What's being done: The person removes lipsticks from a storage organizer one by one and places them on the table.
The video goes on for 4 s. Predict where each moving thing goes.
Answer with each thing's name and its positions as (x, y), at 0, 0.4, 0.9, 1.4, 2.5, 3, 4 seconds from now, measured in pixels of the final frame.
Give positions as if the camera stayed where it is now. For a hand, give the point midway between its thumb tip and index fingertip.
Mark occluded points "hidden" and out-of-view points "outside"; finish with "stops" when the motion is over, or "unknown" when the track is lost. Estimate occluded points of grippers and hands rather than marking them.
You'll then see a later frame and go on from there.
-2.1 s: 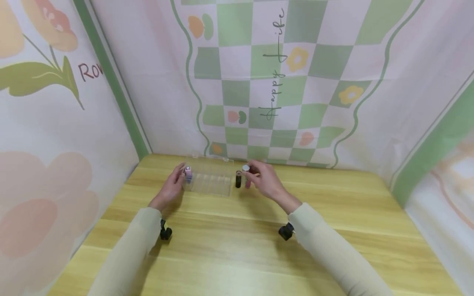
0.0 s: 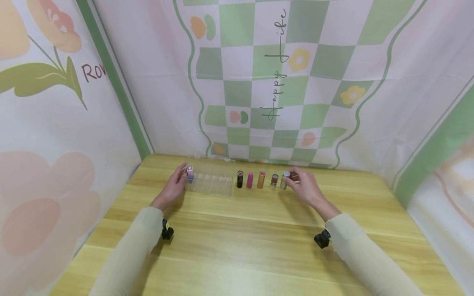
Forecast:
right hand: (295, 176) (297, 177) (298, 180) (304, 181) (289, 184) (281, 183) (265, 181)

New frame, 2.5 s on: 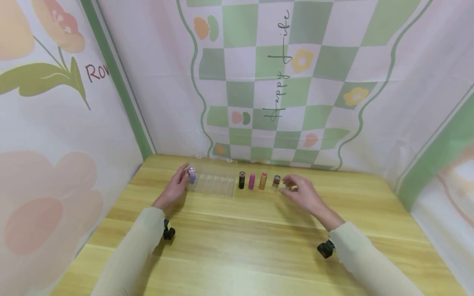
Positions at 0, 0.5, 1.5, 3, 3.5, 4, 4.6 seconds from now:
right hand: (291, 185) (283, 184) (267, 182) (235, 177) (223, 175) (214, 171) (206, 168)

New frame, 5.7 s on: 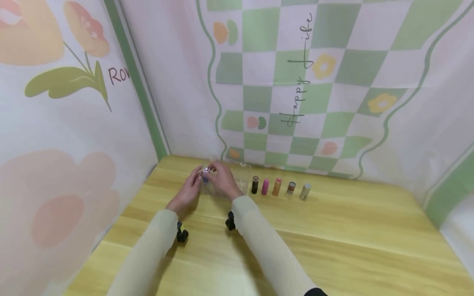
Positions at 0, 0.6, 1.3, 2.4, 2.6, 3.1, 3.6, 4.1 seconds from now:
pink and blue lipstick tube: (206, 175) (207, 171) (210, 177) (236, 174) (242, 174) (257, 180) (282, 184) (306, 190)
right hand: (214, 172) (216, 168) (218, 174) (243, 171) (250, 171) (265, 176) (290, 180) (315, 185)

